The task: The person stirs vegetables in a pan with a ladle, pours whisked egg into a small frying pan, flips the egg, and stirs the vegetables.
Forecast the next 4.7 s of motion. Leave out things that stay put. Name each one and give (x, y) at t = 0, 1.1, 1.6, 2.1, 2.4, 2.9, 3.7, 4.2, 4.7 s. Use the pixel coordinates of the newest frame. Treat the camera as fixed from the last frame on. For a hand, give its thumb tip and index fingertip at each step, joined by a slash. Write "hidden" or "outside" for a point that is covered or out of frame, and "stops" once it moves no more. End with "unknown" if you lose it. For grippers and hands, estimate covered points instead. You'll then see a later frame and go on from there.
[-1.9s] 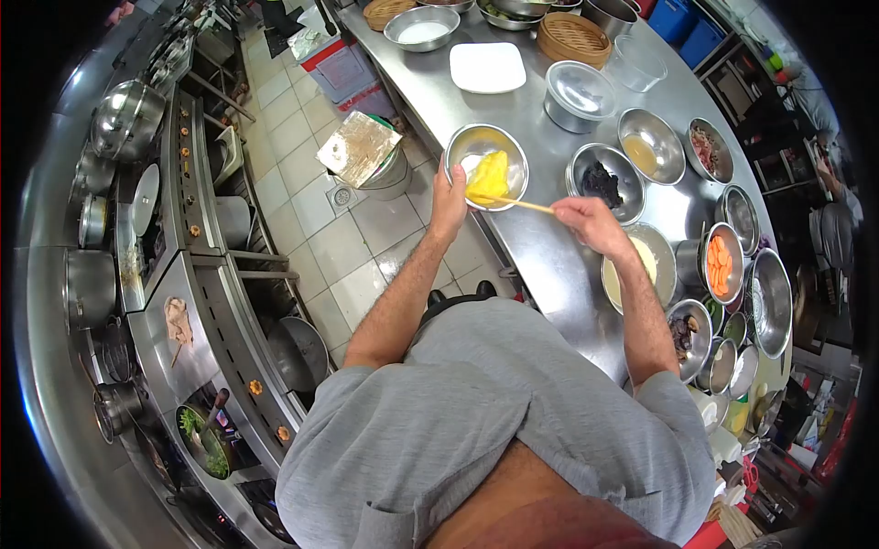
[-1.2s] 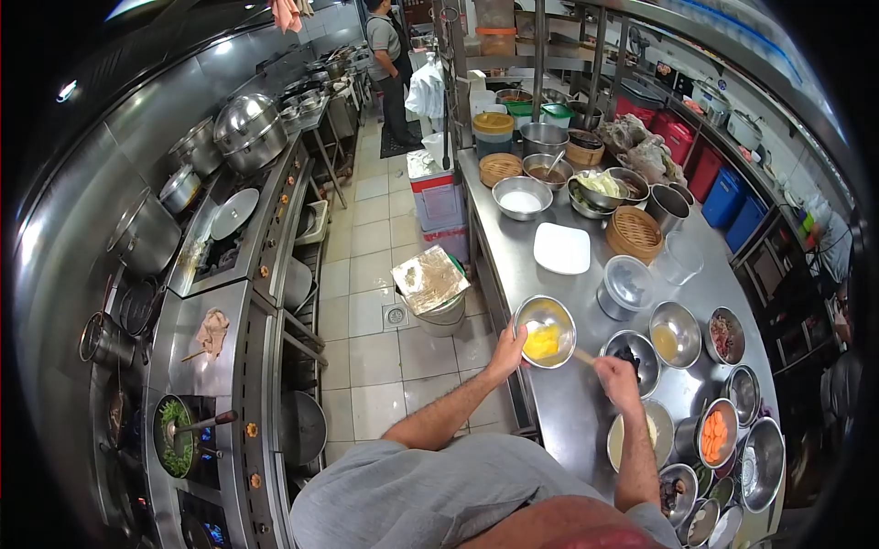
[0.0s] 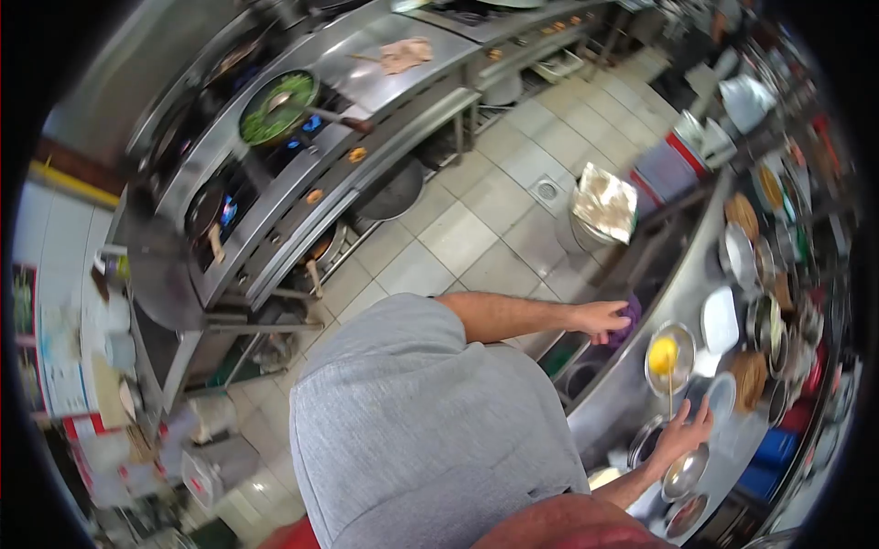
long steel ladle: (316, 111) (296, 108) (300, 110) (306, 109) (301, 107) (309, 99) (333, 115) (295, 110) (301, 83)
left hand: (628, 323)/(624, 305) (321, 135)/(318, 142) (310, 134)/(305, 142) (313, 138)/(310, 145) (310, 144)/(307, 151) (318, 150)/(312, 157) (304, 136)/(305, 144) (250, 109)/(248, 111) (255, 130)/(252, 122)
right hand: (685, 401)/(705, 392) (347, 129)/(343, 106) (360, 117)/(351, 100) (360, 122)/(355, 103) (357, 121)/(352, 103) (381, 109)/(371, 91) (394, 146)/(400, 142) (350, 150)/(355, 146) (347, 127)/(350, 123)

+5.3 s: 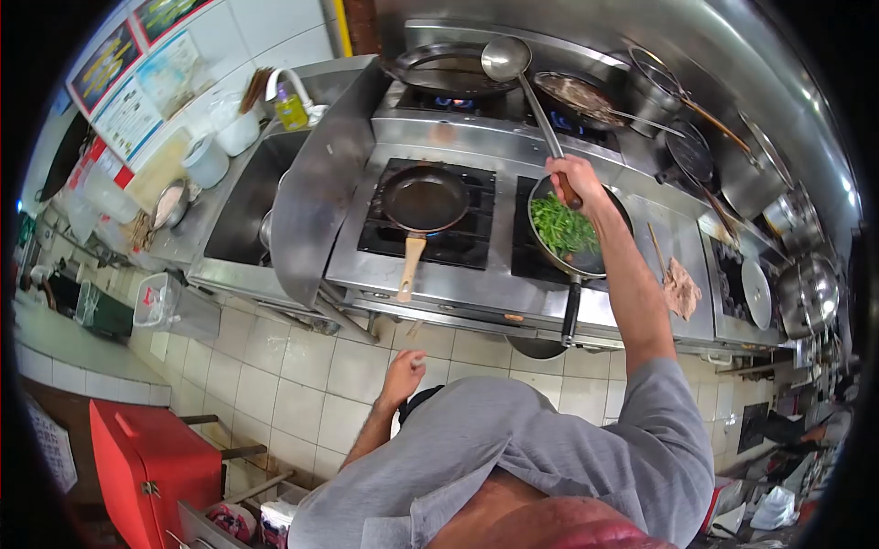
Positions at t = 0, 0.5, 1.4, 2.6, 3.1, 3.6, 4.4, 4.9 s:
long steel ladle: (537, 113) (488, 101) (470, 222) (616, 301) (589, 290) (589, 286) (574, 296) (596, 302)
stove control knob: hidden hidden hidden (410, 314) (384, 298) stops
left hand: (420, 366)/(423, 355) (375, 385)/(373, 374) (418, 267)/(422, 276) (403, 287)/(422, 293) (373, 286)/(382, 288) (385, 288)/(384, 289) (379, 289)/(383, 289) (388, 292)/(396, 296)
right hand: (551, 165)/(551, 166) (497, 136)/(502, 140) (507, 284)/(501, 283) (630, 385)/(630, 382) (595, 373)/(603, 360) (582, 362)/(594, 355) (576, 385)/(588, 369) (601, 393)/(609, 381)

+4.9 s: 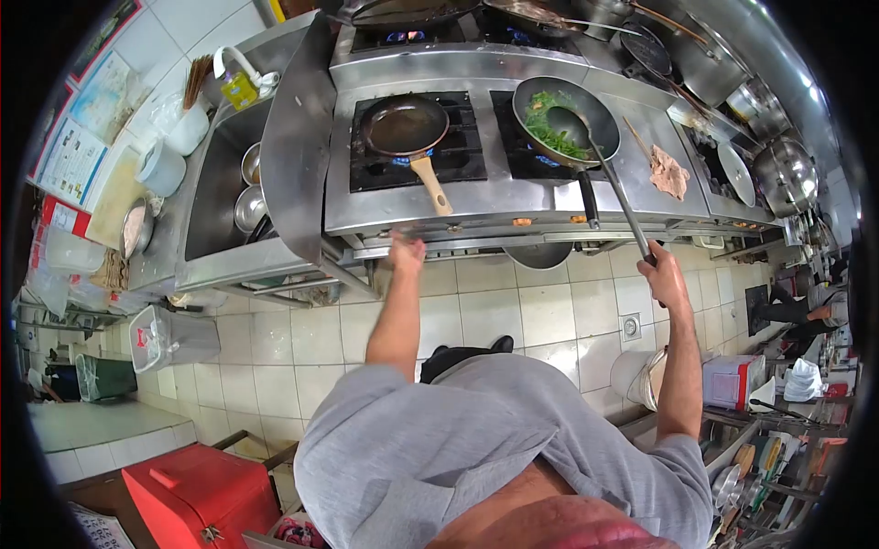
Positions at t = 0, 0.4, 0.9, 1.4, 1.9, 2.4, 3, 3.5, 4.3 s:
long steel ladle: (611, 178) (617, 182) (646, 186) (651, 172) (618, 157) (611, 160) (613, 163) (604, 151) (602, 158)
small frying pan with wooden handle: (405, 125) (405, 124) (443, 131) (402, 129) (404, 124) (413, 121) (404, 106) (347, 3) (368, 2)
left hand: (392, 229)/(400, 232) (447, 170)/(446, 181) (492, 199)/(483, 202) (459, 184)/(452, 187) (448, 180)/(440, 182) (446, 176)/(436, 188) (445, 164)/(440, 169) (360, 43)/(354, 44) (385, 47)/(376, 49)
right hand: (641, 262)/(643, 251) (647, 255)/(648, 243) (686, 259)/(684, 249) (669, 240)/(669, 230) (640, 226)/(640, 210) (639, 236)/(640, 221) (634, 230)/(633, 214) (628, 205)/(621, 208) (625, 210)/(630, 203)

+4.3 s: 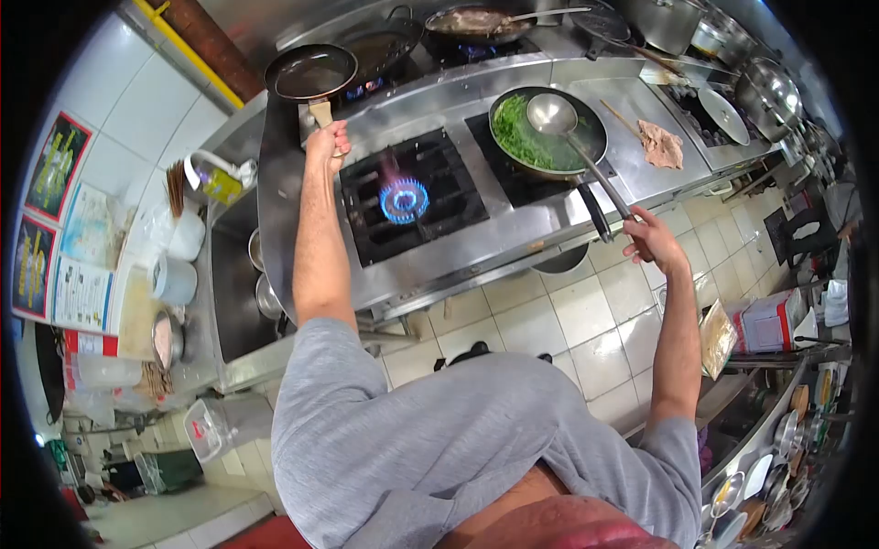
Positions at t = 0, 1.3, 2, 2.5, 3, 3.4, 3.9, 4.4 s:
long steel ladle: (595, 170) (598, 159) (624, 179) (663, 217) (658, 170) (629, 195) (606, 166) (590, 169)
black-handled pan of green vegetables: (548, 132) (548, 129) (549, 138) (564, 165) (551, 142) (548, 137) stops
small frying pan with wooden handle: (312, 73) (392, 185) stops
left hand: (345, 120)/(338, 126) (605, 197)/(607, 202) (613, 219)/(612, 226) (628, 255)/(625, 263) (610, 225)/(605, 229) (602, 221)/(598, 224) (603, 217)/(598, 221) (598, 215)/(590, 219)
right hand: (631, 221)/(634, 207) (656, 234)/(644, 199) (694, 257)/(682, 226) (752, 271)/(734, 242) (733, 256)/(724, 221) (709, 261)/(691, 232) (675, 238)/(658, 207) (666, 232)/(645, 205)

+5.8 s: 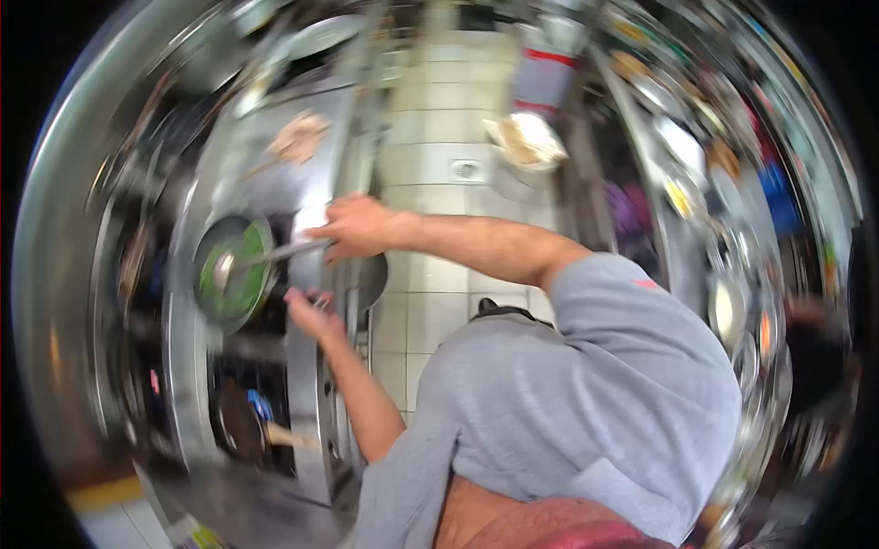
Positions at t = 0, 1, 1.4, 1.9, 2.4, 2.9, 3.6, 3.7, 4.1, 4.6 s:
steel mixing bowl for egg: (683, 196) (692, 186) (665, 168) (409, 359) (239, 491) (205, 454) (216, 463) (215, 464) (196, 452) (213, 486)
wooden chopsticks: hidden (704, 215) (678, 168) (468, 204) (257, 348) (204, 378) (208, 411) (207, 413) (195, 411) (222, 430)
long steel ladle: (279, 254) (277, 232) stops
left hand: (289, 291)/(300, 289) (494, 326)/(489, 330) (458, 370)/(459, 375) (277, 442)/(288, 433) (278, 459)/(281, 466) (303, 445)/(301, 447) stops
right hand: (339, 256)/(309, 234) (693, 200)/(692, 202) (671, 160)/(664, 166) (454, 202)/(456, 199) (251, 360)/(254, 351) (203, 390)/(211, 381) (210, 420)/(214, 406) (210, 424)/(214, 410) (194, 418)/(195, 403) (215, 439)/(213, 430)

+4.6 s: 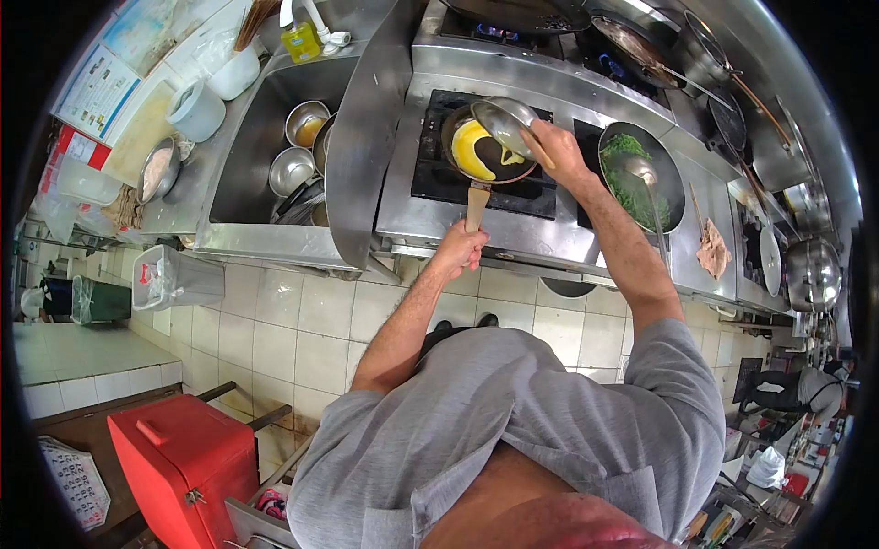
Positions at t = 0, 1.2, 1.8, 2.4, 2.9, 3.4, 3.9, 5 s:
steel mixing bowl for egg: (508, 128) (509, 100) (516, 105) (514, 112) (532, 116) (545, 116) (538, 142) (274, 136)
wooden chopsticks: (537, 148) (519, 136) (527, 133) (528, 134) (546, 135) (563, 127) (550, 163) (298, 71)
left hand: (489, 238)/(482, 232) (493, 230)/(485, 230) (492, 236)/(484, 232) (487, 234)/(479, 229) (495, 236)/(488, 230) (505, 237)/(499, 232) (498, 242)/(490, 236) (458, 251)/(450, 236)
right hand: (527, 133)/(536, 133) (524, 123)/(525, 120) (531, 124)/(533, 120) (526, 123)/(534, 122) (541, 125)/(551, 126) (556, 123)/(568, 128) (548, 149)/(557, 151) (277, 106)/(290, 109)

